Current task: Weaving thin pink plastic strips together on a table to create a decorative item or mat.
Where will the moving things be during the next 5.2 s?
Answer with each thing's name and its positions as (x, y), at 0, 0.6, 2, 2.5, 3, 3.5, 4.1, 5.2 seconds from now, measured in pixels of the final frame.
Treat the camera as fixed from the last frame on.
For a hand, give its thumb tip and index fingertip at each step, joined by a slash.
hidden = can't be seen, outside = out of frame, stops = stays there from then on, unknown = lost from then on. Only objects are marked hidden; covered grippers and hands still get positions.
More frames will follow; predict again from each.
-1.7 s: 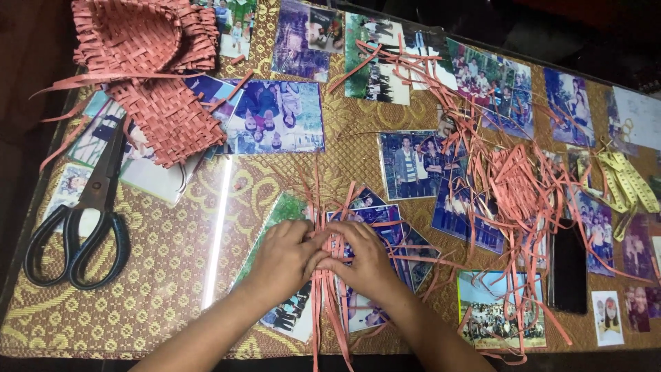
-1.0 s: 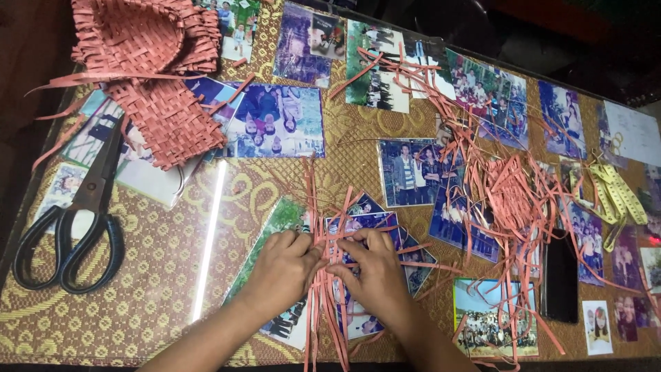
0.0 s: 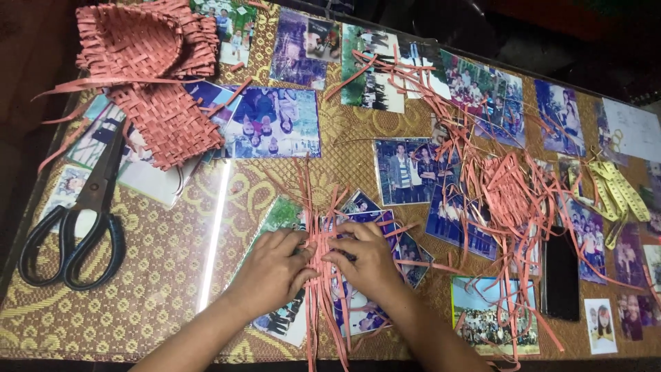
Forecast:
left hand: (318, 277)/(314, 252) (315, 283)/(309, 266) (319, 281)/(328, 248) (316, 279)/(326, 248) (311, 283)/(331, 251) (308, 284)/(330, 253) (314, 286)/(330, 259) (323, 279)/(307, 258)
right hand: (324, 259)/(327, 241) (319, 261)/(324, 241) (320, 267)/(328, 252) (335, 268)/(333, 242) (332, 267)/(329, 244) (334, 266)/(330, 241) (322, 272)/(321, 249) (324, 273)/(320, 244)

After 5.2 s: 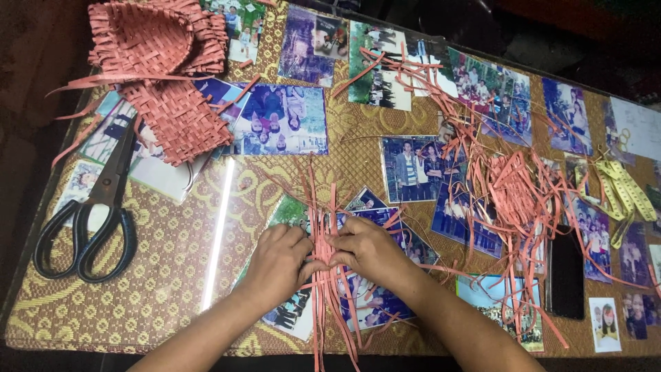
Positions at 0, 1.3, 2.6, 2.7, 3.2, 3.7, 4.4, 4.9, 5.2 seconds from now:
left hand: (328, 271)/(312, 251) (308, 261)/(310, 257) (307, 268)/(298, 256) (307, 266)/(302, 254) (316, 266)/(314, 258) (318, 265)/(322, 259) (303, 278)/(329, 260) (312, 277)/(332, 261) (308, 276)/(327, 258)
right hand: (330, 266)/(326, 237) (329, 260)/(332, 244) (328, 260)/(330, 241) (328, 259)/(331, 242) (328, 260)/(331, 243) (328, 260)/(329, 243) (338, 268)/(337, 251) (345, 261)/(340, 244) (336, 257)/(335, 242)

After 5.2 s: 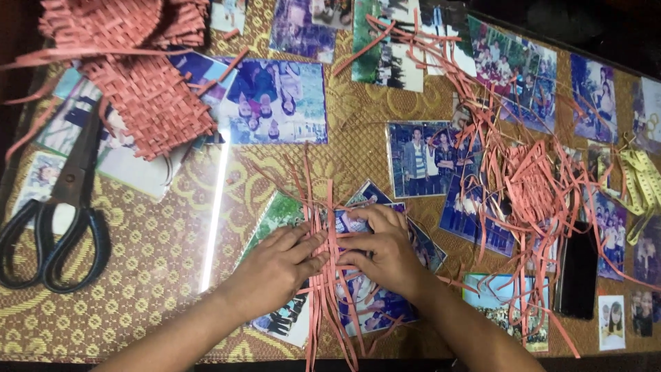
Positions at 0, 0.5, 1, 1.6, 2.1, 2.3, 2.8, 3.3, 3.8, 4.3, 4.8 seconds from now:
left hand: (306, 279)/(328, 259) (323, 276)/(330, 258) (320, 273)/(330, 260) (322, 273)/(328, 260) (320, 272)/(329, 260) (323, 270)/(331, 257) (315, 270)/(336, 252) (311, 271)/(336, 248) (316, 273)/(336, 254) (314, 272)/(338, 253) (330, 276)/(330, 259)
right hand: (337, 260)/(337, 243) (334, 263)/(337, 246) (342, 280)/(340, 276) (339, 270)/(337, 266) (339, 266)/(341, 266) (336, 279)/(336, 282) (337, 281)/(333, 277) (341, 268)/(338, 270) (332, 284)/(332, 271) (343, 275)/(336, 265) (342, 274)/(340, 264)

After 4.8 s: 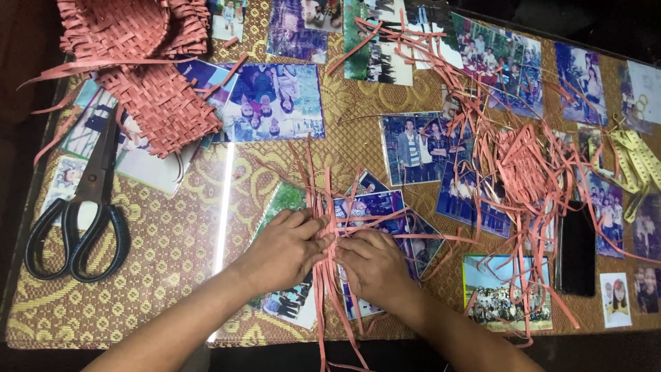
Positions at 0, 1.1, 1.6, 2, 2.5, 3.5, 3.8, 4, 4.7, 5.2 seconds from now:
left hand: (327, 259)/(327, 244) (311, 269)/(328, 240) (319, 265)/(327, 246) (323, 267)/(335, 237) (319, 268)/(341, 245) (317, 267)/(340, 245) (313, 266)/(335, 242) (311, 266)/(335, 239) (313, 264)/(336, 239) (305, 266)/(334, 242)
right hand: (338, 257)/(336, 247) (335, 258)/(336, 249) (340, 259)/(337, 250) (338, 258)/(336, 251) (346, 286)/(356, 258) (412, 304)/(405, 289) (345, 261)/(343, 249) (348, 264)/(338, 249) (345, 244)/(335, 233) (339, 252)/(333, 232)

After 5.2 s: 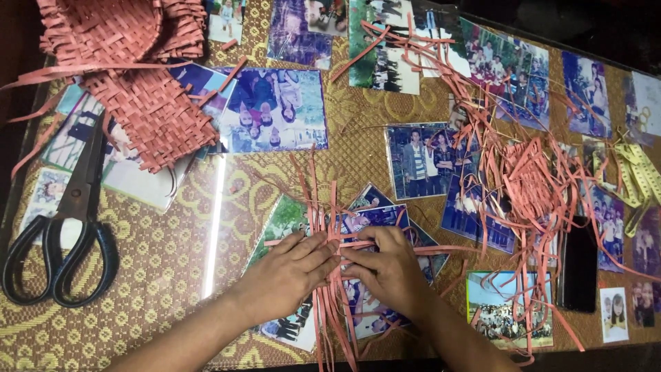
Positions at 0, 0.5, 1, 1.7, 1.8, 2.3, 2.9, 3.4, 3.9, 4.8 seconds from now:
tangled pile of pink strips with woven scrap: (531, 183) (531, 183) (531, 183) (531, 183) (539, 164) (553, 193) (541, 191) (533, 189) stops
single pink plastic strip: hidden hidden hidden (515, 193) (537, 185) outside outside (451, 302) (416, 258) (413, 258)
left hand: (310, 285)/(340, 261) (319, 284)/(345, 260) (316, 282)/(344, 261) (314, 280)/(341, 258) (314, 282)/(342, 258) (320, 282)/(345, 260) (326, 283)/(347, 262) (323, 285)/(348, 264) (330, 289)/(352, 266) (336, 285)/(345, 259)
right hand: (347, 272)/(341, 251) (349, 273)/(343, 252) (426, 310)/(418, 291) (520, 194)/(512, 189) (537, 186)/(535, 181) outside outside (450, 355)/(443, 346) (397, 315)/(384, 306) (405, 301)/(383, 280)

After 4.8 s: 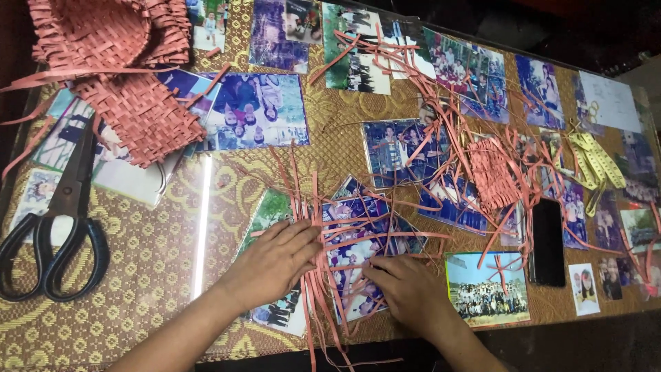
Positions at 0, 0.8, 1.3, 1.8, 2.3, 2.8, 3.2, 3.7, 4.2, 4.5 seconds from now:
single pink plastic strip: (388, 243) (448, 261) (352, 232) (331, 227) (327, 219) (332, 210) (328, 216) (325, 217) (326, 217) (321, 218)
left hand: (316, 270)/(325, 246) (316, 271)/(325, 253) (316, 275)/(322, 259) (310, 277)/(319, 260) (310, 276)/(322, 257) (315, 275)/(325, 255) (314, 274)/(320, 257) (313, 273)/(317, 253) (313, 273)/(318, 240) (314, 272)/(313, 239)
right hand: (383, 284)/(362, 266) (485, 288)/(481, 277) (351, 242)/(345, 227) (336, 230)/(333, 232) (332, 225)/(334, 237) (339, 219)/(338, 225) (333, 218)/(328, 217) (335, 216)/(326, 218) (336, 215)/(328, 218) (324, 220)/(328, 222)

